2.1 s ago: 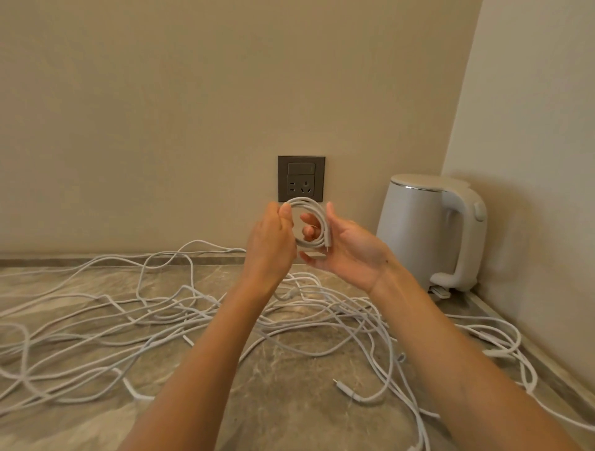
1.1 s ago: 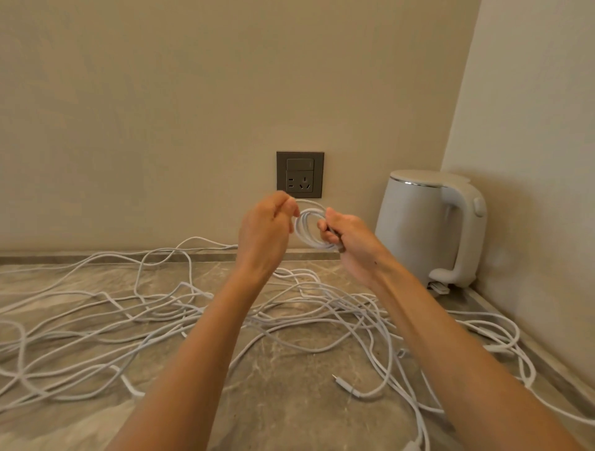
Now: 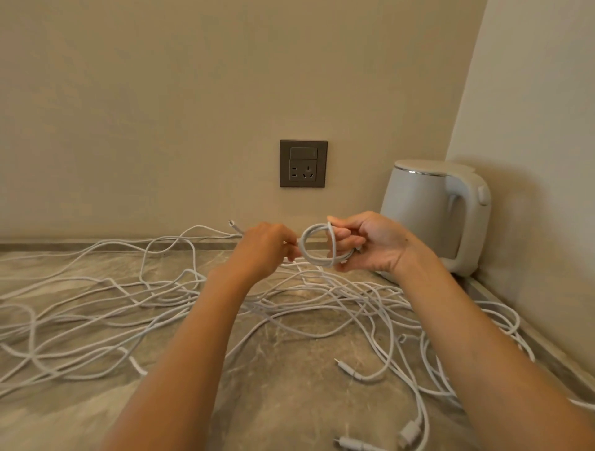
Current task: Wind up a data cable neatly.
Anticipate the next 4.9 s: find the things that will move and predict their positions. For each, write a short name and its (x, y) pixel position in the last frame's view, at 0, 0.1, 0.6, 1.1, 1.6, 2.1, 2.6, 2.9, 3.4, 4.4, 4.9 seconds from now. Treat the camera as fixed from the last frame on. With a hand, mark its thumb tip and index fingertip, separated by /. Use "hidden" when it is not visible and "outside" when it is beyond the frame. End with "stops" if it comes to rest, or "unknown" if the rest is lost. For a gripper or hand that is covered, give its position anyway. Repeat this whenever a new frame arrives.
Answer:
white data cable: (321, 245) (315, 251) (311, 271) (333, 221) (337, 199) (344, 199) (335, 215) (340, 224) (330, 233) (347, 219) (341, 218)
left hand: (295, 242)/(295, 252) (288, 242)/(287, 256) (306, 229)/(294, 243) (318, 203)/(317, 227) (323, 221)/(327, 235) (333, 213)/(343, 197) (344, 214)/(328, 225) (338, 220)/(335, 230) (326, 216)/(321, 225) (346, 217)/(352, 226) (346, 221)/(341, 221)
right hand: (327, 220)/(345, 232) (319, 229)/(336, 241) (309, 252)/(315, 264) (332, 200)/(327, 216) (352, 186)/(356, 198) (344, 192)/(342, 195) (340, 194)/(313, 215) (344, 198)/(328, 231) (317, 221)/(324, 239) (354, 189)/(306, 218) (346, 196)/(301, 213)

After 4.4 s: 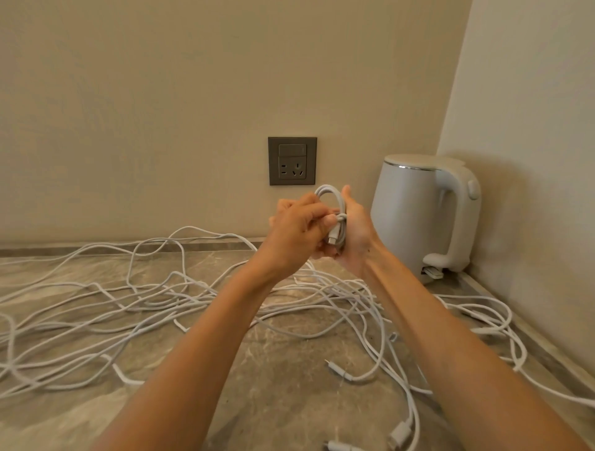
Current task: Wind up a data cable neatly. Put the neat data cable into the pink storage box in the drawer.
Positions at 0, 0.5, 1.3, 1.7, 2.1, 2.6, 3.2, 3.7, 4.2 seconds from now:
white data cable: (336, 217) (330, 216) (255, 239) outside hidden hidden hidden hidden hidden
left hand: (335, 214)/(341, 224) (335, 219)/(329, 219) (238, 230)/(243, 228) outside unknown
right hand: (343, 185)/(294, 216) (335, 193)/(289, 212) (272, 218)/(250, 236) (1, 369)/outside unknown

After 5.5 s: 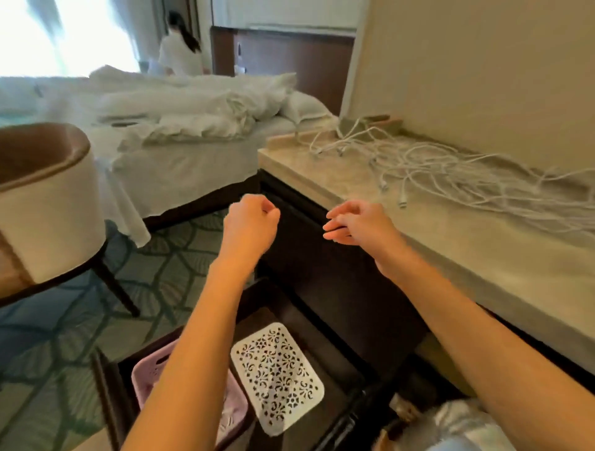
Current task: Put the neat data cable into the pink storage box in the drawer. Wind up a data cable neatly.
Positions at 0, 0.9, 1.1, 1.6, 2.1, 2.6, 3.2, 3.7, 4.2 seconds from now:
left hand: (274, 205)/(278, 211) outside outside outside outside outside outside outside outside
right hand: (346, 220)/(330, 219) outside outside outside outside outside outside outside outside

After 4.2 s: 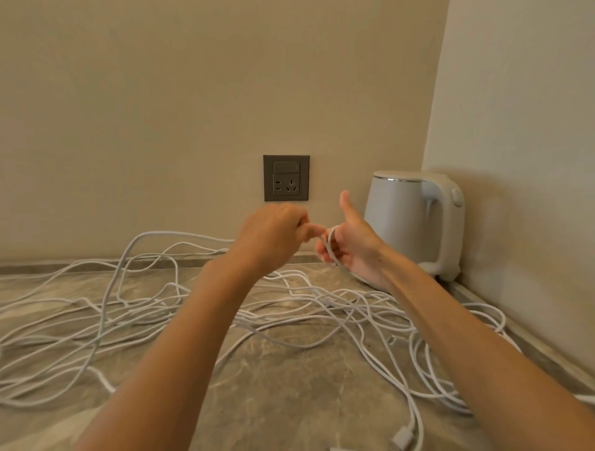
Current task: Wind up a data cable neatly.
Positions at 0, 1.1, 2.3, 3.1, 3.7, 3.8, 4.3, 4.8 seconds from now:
white data cable: (330, 242) (373, 240) (361, 251) (340, 271) (351, 269) (359, 263) (393, 231) (398, 241)
left hand: (324, 221)/(305, 234) (334, 272)/(324, 294) (300, 263)/(314, 272) (321, 250)/(311, 260) (315, 226)/(311, 240) (310, 230)/(311, 245) (309, 284)/(312, 300) (325, 262)/(331, 268)
right hand: (340, 193)/(317, 255) (368, 187)/(350, 212) (367, 185)/(350, 206) (339, 197)/(319, 263) (339, 191)/(336, 245) (344, 189)/(334, 236) (397, 194)/(374, 199) (369, 191)/(333, 234)

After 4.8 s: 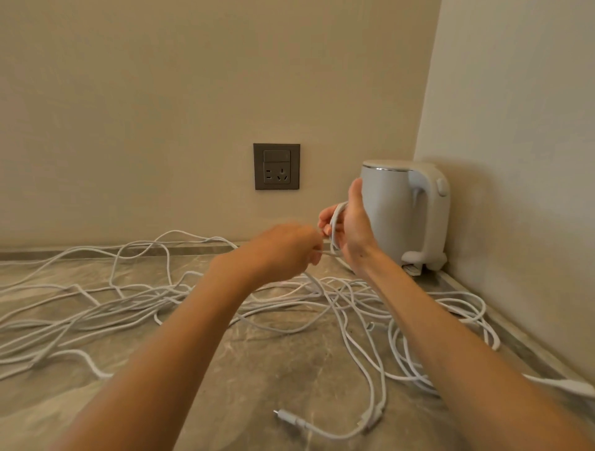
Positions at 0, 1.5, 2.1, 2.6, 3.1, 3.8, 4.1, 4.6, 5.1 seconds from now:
white data cable: (336, 228) (333, 231) (343, 224) (334, 235) (327, 245) (326, 240) (318, 235) (318, 223) (299, 208)
left hand: (310, 251)/(316, 256) (292, 284)/(299, 294) (286, 261)/(291, 270) (299, 205)/(296, 193) (312, 213)/(307, 237) (292, 206)/(293, 189) (311, 206)/(314, 236) (302, 194)/(305, 221) (277, 191)/(291, 214)
right hand: (354, 180)/(318, 223) (378, 190)/(335, 198) (359, 186)/(326, 212) (363, 184)/(320, 226) (324, 193)/(312, 241) (327, 192)/(343, 225) (304, 193)/(328, 226) (341, 182)/(332, 212) (320, 196)/(310, 208)

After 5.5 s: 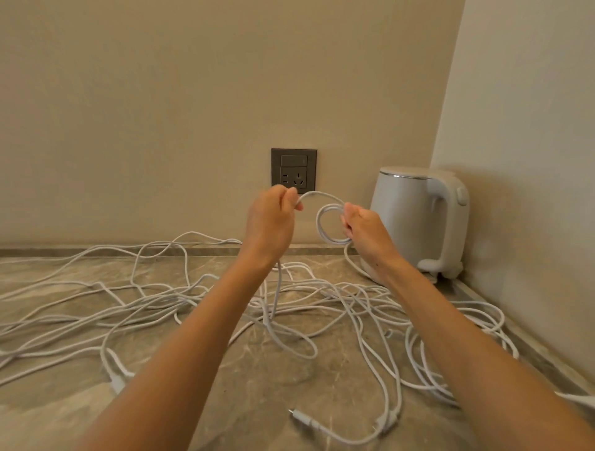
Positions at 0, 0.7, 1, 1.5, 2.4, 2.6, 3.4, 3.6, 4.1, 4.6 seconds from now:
white data cable: (332, 221) (350, 208) (326, 246) (314, 276) (345, 207) (354, 200) (332, 260) (328, 277) (350, 205) (339, 207)
left hand: (293, 186)/(305, 207) (332, 249)/(331, 268) (317, 250)/(314, 260) (318, 247)/(310, 263) (336, 218)/(339, 243) (339, 227)/(340, 250) (311, 244)/(307, 255) (315, 232)/(306, 249) (345, 214)/(343, 238) (316, 237)/(312, 255)
right hand: (349, 201)/(348, 224) (359, 189)/(372, 196) (327, 221)/(348, 231) (314, 261)/(321, 270) (357, 193)/(349, 203) (365, 189)/(359, 195) (328, 244)/(349, 257) (326, 260)/(339, 270) (358, 191)/(353, 200) (350, 195)/(337, 203)

